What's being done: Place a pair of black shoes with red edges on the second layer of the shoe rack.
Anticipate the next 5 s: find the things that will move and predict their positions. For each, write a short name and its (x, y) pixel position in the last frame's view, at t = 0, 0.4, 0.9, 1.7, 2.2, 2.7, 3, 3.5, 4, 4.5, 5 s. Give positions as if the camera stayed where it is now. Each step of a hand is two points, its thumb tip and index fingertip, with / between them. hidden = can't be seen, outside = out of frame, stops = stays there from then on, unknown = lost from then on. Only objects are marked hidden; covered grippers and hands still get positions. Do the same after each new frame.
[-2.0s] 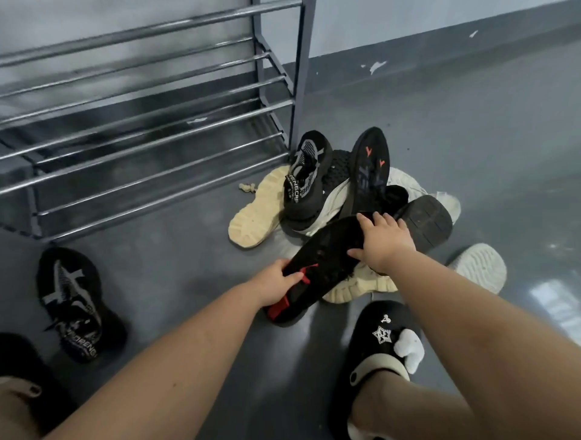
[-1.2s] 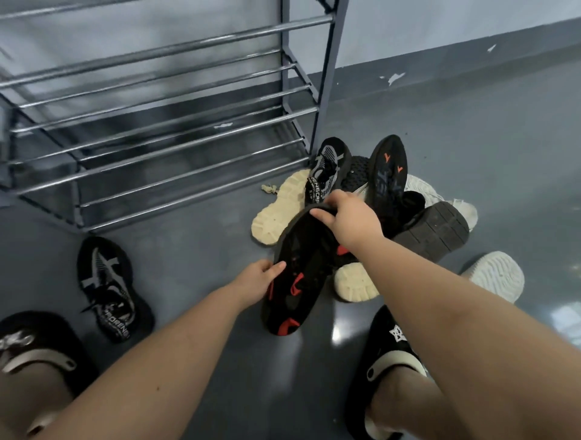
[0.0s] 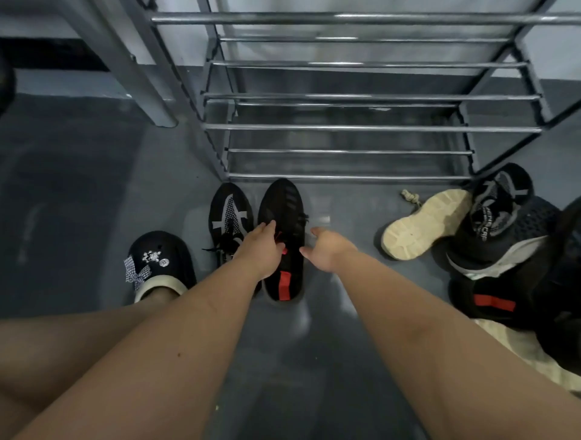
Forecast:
black shoe with orange marks: (561, 336) (561, 336) (561, 336) (552, 307) (486, 228) (359, 216) (335, 216) (327, 217) (337, 242) (341, 249) (341, 236)
left hand: (283, 239)/(271, 215) (358, 270)/(355, 235) (512, 323)/(519, 282) outside/(580, 308) (488, 267)/(495, 234) (333, 253)/(327, 197) (310, 222)/(302, 238) (328, 255)/(315, 236) (335, 272)/(332, 267) (346, 285)/(336, 270) (359, 287)/(351, 246)
right hand: (303, 245)/(312, 231) (384, 274)/(390, 250) (575, 332)/outside outside (542, 257)/(528, 259) (329, 230)/(323, 236) (320, 234)/(310, 237) (319, 233)/(318, 248) (348, 263)/(339, 266) (354, 255)/(353, 263) (387, 263)/(398, 246)

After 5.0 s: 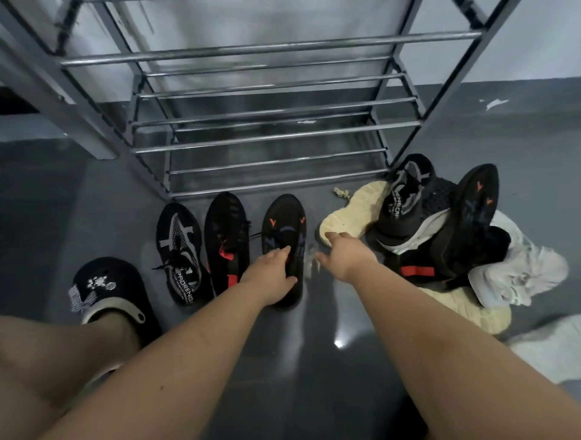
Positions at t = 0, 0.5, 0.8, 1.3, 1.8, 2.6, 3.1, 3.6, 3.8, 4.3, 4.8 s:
black shoe with orange marks: (283, 245) (283, 245) (283, 245) (283, 245) (283, 245) (283, 245) (282, 249) (287, 254) (287, 256) (267, 241) (249, 149)
black shoe with orange marks: (468, 220) (468, 220) (468, 220) (470, 218) (467, 226) (340, 232) (320, 241) (324, 240) (326, 244) (326, 238) (354, 145)
left hand: (296, 275)/(288, 241) (378, 294)/(376, 255) (429, 281)/(427, 247) (453, 254)/(433, 238) (446, 246)/(427, 240) (320, 271)/(328, 270) (286, 270)/(281, 264) (294, 276)/(291, 277) (293, 275)/(293, 272) (268, 265)/(276, 261) (241, 173)/(267, 187)
right hand: (317, 249)/(328, 234) (436, 285)/(448, 265) (467, 281)/(480, 265) (472, 259)/(479, 258) (480, 251)/(470, 266) (335, 255)/(337, 251) (317, 262)/(325, 256) (329, 261)/(333, 262) (334, 260)/(333, 262) (330, 248)/(333, 261) (363, 161)/(352, 179)

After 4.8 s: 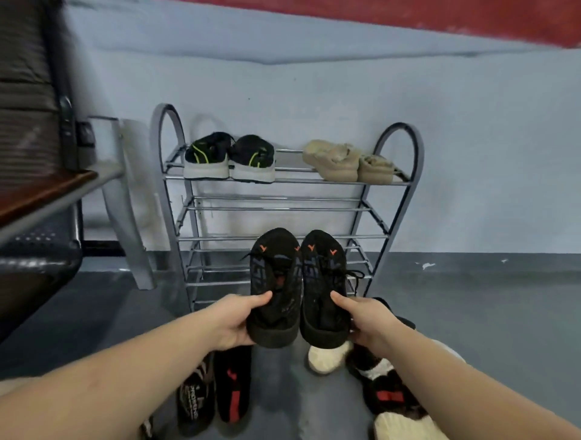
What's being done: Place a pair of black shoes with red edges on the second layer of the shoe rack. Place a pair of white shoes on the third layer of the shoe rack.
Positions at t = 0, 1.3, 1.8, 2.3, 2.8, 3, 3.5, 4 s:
black shoe with orange marks: (274, 287) (213, 220) (212, 216) stops
black shoe with orange marks: (324, 288) (249, 216) stops
left hand: (273, 297)/(283, 305) (195, 218)/(196, 216) (220, 231)/(191, 223) (216, 234)/(202, 220) (216, 241)/(186, 213) (233, 257)/(217, 216) (300, 321)/(306, 274) (357, 339)/(358, 298)
right hand: (327, 294)/(324, 304) (255, 217)/(257, 221) (231, 233)/(249, 223) (236, 235)/(252, 220) (237, 249)/(261, 224) (246, 277)/(268, 242) (317, 331)/(331, 285) (427, 333)/(423, 287)

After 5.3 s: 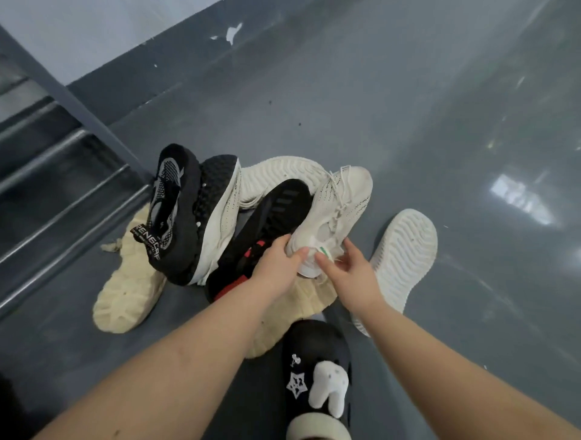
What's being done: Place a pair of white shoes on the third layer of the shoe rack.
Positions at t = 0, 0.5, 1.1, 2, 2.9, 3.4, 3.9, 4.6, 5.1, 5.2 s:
white knit shoe with loose laces: (330, 218) (284, 197) outside outside (38, 367) stops
white sneaker with ribbed sole: (399, 263) (399, 263) (399, 263) (399, 263) (399, 263) (399, 263) (399, 263) (399, 263) (390, 260) (382, 240)
left hand: (308, 244)/(291, 231) (241, 249)/(237, 223) outside outside outside outside (244, 307)/(228, 219) (363, 305)/(355, 273) (395, 296)/(383, 278) (384, 278)/(372, 249)
right hand: (314, 253)/(341, 234) (261, 233)/(272, 232) outside outside outside/(41, 344) (113, 411)/(70, 310) (384, 213)/(354, 72) (405, 311)/(424, 271) (389, 268)/(388, 265) (380, 243)/(383, 242)

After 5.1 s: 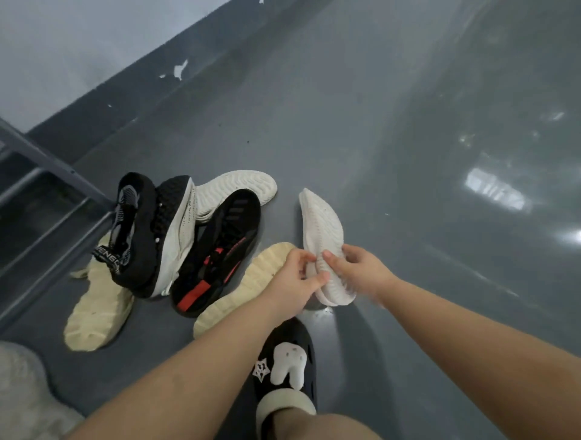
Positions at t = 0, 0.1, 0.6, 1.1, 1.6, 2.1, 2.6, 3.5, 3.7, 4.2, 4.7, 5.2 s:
white sneaker with ribbed sole: (325, 247) (310, 228) outside hidden hidden outside outside (74, 375) (98, 384) (149, 425) outside outside
left hand: (329, 276)/(318, 262) (310, 259)/(299, 237) outside unknown
right hand: (321, 252)/(328, 252) (299, 229)/(317, 232) outside unknown

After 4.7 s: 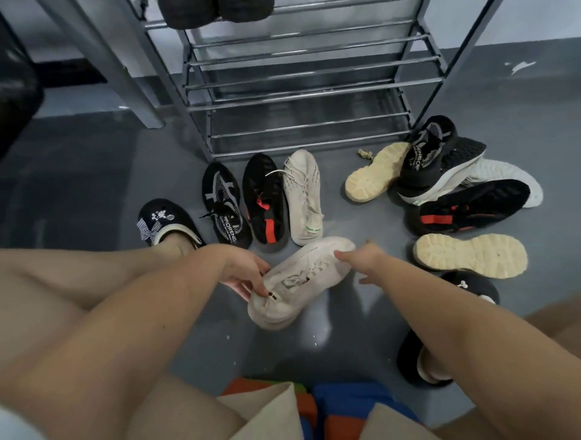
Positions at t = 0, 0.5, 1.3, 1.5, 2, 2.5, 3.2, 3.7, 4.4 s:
white sneaker with ribbed sole: (300, 281) (285, 281) (294, 289) stops
black shoe with gray pattern and lettering: (427, 155) (427, 155) (427, 155) (427, 155) (432, 139) (429, 145) (319, 190) (265, 196) (251, 183)
left hand: (262, 297)/(278, 288) (248, 258)/(254, 240) (322, 221)/(324, 197) (337, 209)/(337, 184) (398, 176)/(386, 170) (406, 162)/(396, 174) (317, 211)/(318, 219) (264, 216)/(264, 219) (235, 221)/(233, 234)
right hand: (333, 250)/(358, 247) (316, 268)/(329, 271) (377, 228)/(383, 209) (380, 215)/(388, 200) (411, 177)/(439, 163) (418, 164)/(427, 176) (323, 208)/(334, 216) (279, 218)/(292, 222) (251, 198)/(278, 210)

